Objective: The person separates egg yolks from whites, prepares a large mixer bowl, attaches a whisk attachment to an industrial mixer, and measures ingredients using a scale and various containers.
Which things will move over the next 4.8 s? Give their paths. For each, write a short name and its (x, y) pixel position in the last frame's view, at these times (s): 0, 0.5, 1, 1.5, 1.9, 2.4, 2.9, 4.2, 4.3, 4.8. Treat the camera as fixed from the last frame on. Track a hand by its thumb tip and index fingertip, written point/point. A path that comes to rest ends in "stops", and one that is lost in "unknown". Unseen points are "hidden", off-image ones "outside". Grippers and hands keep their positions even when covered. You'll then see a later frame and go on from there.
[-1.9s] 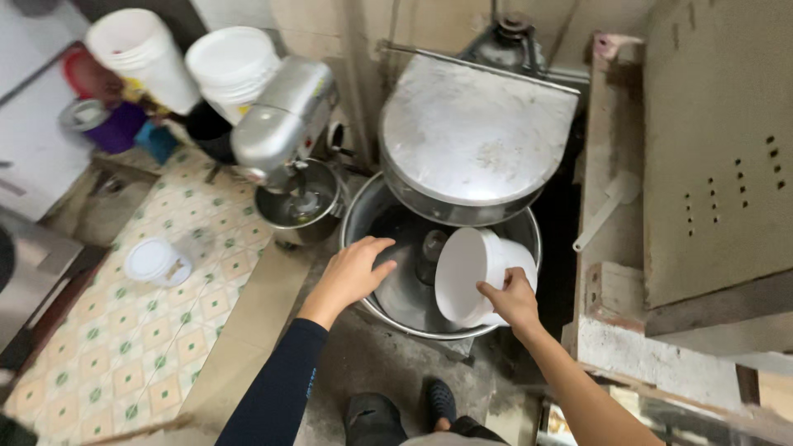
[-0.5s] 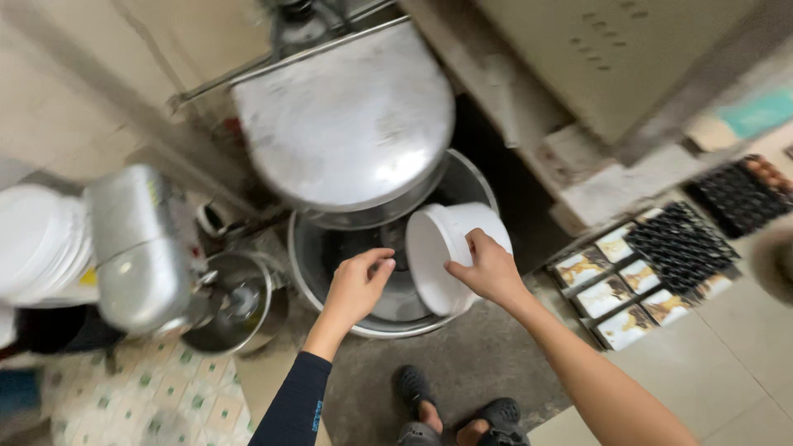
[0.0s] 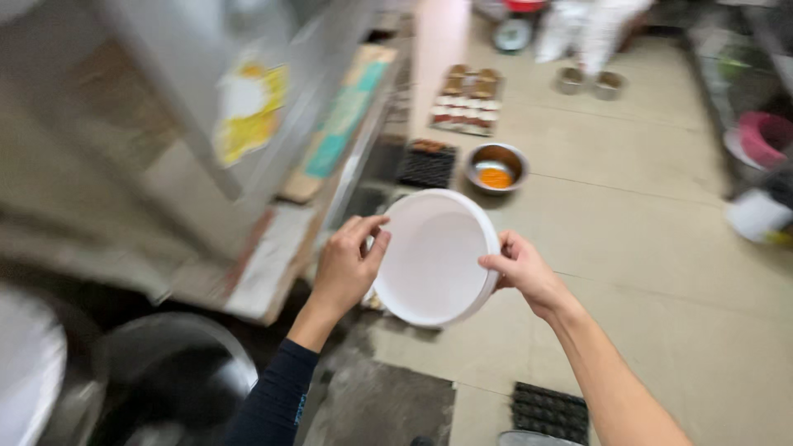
white plastic bucket: (434, 258) (683, 169) outside outside outside outside outside outside outside outside
left hand: (388, 238)/(385, 222) (646, 133)/(628, 127) outside outside outside outside outside outside outside outside
right hand: (481, 259)/(484, 251) (775, 175)/(769, 175) outside outside outside outside outside outside outside outside

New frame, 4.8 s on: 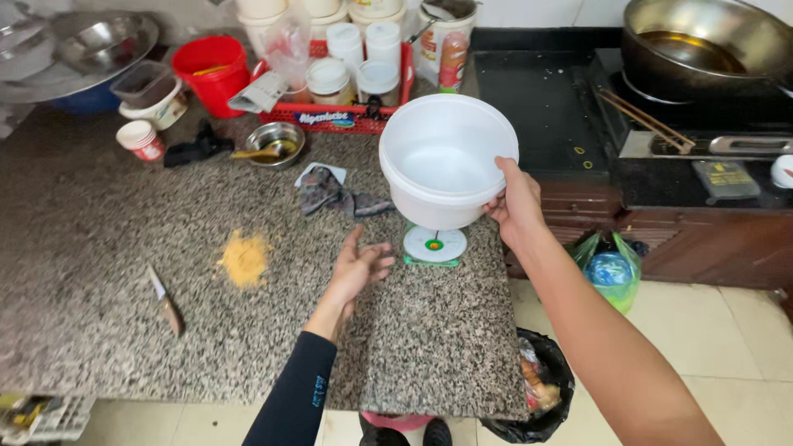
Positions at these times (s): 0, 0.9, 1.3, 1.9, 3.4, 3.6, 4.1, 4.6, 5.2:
white plastic bucket: (447, 160) (451, 180) stops
left hand: (374, 250)/(358, 226) (386, 282)/(387, 264) (418, 243)/(405, 217) (425, 234)/(422, 232) (419, 240)/(418, 233) (420, 240)/(419, 232) (418, 242)/(418, 224) (419, 242)/(419, 226) (419, 250)/(416, 221)
right hand: (500, 157)/(501, 177) (490, 228)/(500, 212) (447, 218)/(449, 203) (440, 212)/(439, 199) (446, 213)/(441, 201) (446, 210)/(441, 197) (445, 212)/(440, 199) (444, 211)/(441, 195) (449, 213)/(446, 196)

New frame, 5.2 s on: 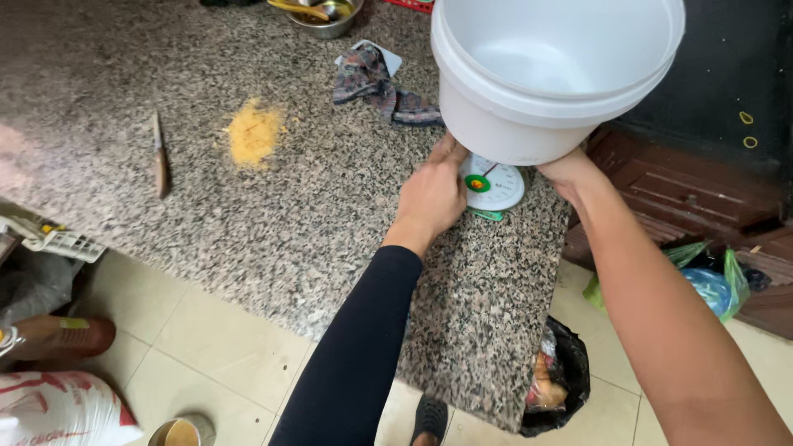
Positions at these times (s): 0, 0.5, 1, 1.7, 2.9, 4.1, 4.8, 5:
small green kitchen scale: (488, 185) (482, 145) stops
left hand: (455, 181)/(463, 141) (241, 393)/(207, 333) outside unknown
right hand: (514, 145)/(520, 122) (266, 297)/(249, 292) outside outside outside outside outside outside

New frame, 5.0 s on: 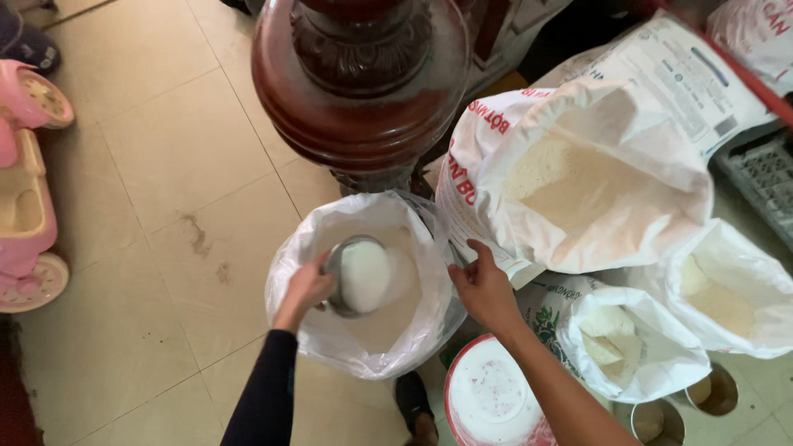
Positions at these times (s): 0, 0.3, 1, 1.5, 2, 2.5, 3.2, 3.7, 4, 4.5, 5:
steel scooping bowl: (357, 276) (329, 279) (748, 396) outside outside outside outside hidden outside outside outside
left hand: (329, 278)/(331, 256) (296, 290)/(303, 282) (696, 396)/(688, 379) outside outside outside outside unknown
right hand: (451, 270)/(469, 242) (465, 267)/(472, 247) outside outside outside unknown

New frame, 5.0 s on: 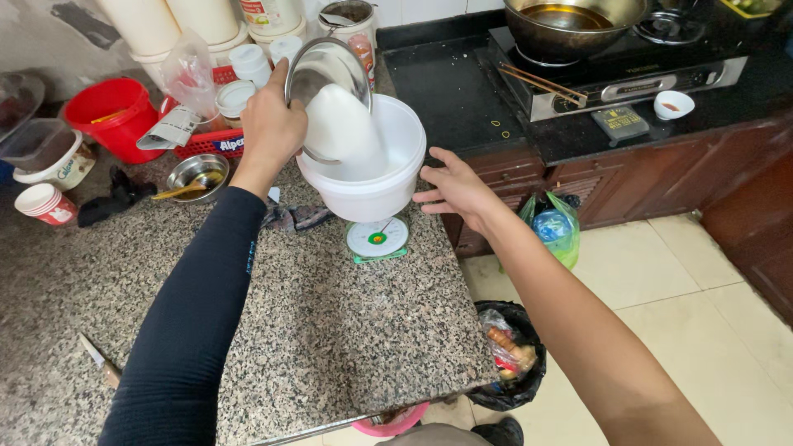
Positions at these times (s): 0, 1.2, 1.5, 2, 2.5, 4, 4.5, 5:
white plastic bucket: (368, 165) (368, 165) (368, 165) (368, 165) (368, 165) outside outside outside
steel scooping bowl: (327, 100) (324, 96) (312, 98) (204, 213) (258, 214) hidden hidden hidden
left hand: (291, 103)/(280, 58) (295, 115)/(297, 101) (280, 123)/(288, 111) (181, 244)/(189, 236) (241, 236)/(230, 232) outside outside outside
right hand: (424, 169)/(435, 151) (420, 161)/(432, 151) (421, 156)/(421, 157) (371, 158)/(366, 148) (323, 129)/(322, 127) outside outside outside

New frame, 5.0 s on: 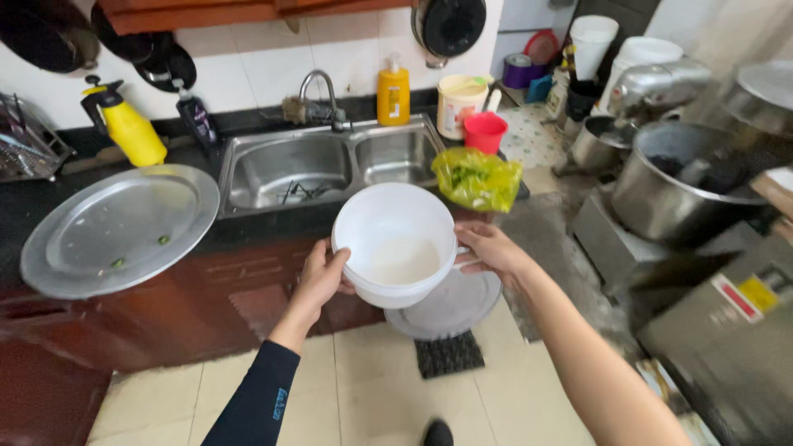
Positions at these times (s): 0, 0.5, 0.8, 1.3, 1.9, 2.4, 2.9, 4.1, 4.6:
white plastic bucket: (394, 244) (399, 189) (411, 192) (408, 185) (408, 185) (408, 185) (408, 185) hidden hidden
wooden panel cabinet door: (372, 4) (372, 4) (372, 4) (372, 4) (372, 4) (372, 4) outside outside outside
left hand: (346, 248)/(341, 239) (367, 184)/(361, 183) (381, 181)/(372, 182) (324, 134)/(325, 138) (313, 124)/(314, 127) (357, 75)/(355, 87) outside outside outside
right hand: (458, 228)/(450, 230) (439, 175)/(440, 184) (445, 176)/(448, 189) (363, 120)/(362, 126) (353, 140)/(353, 146) (372, 85)/(371, 96) outside outside outside

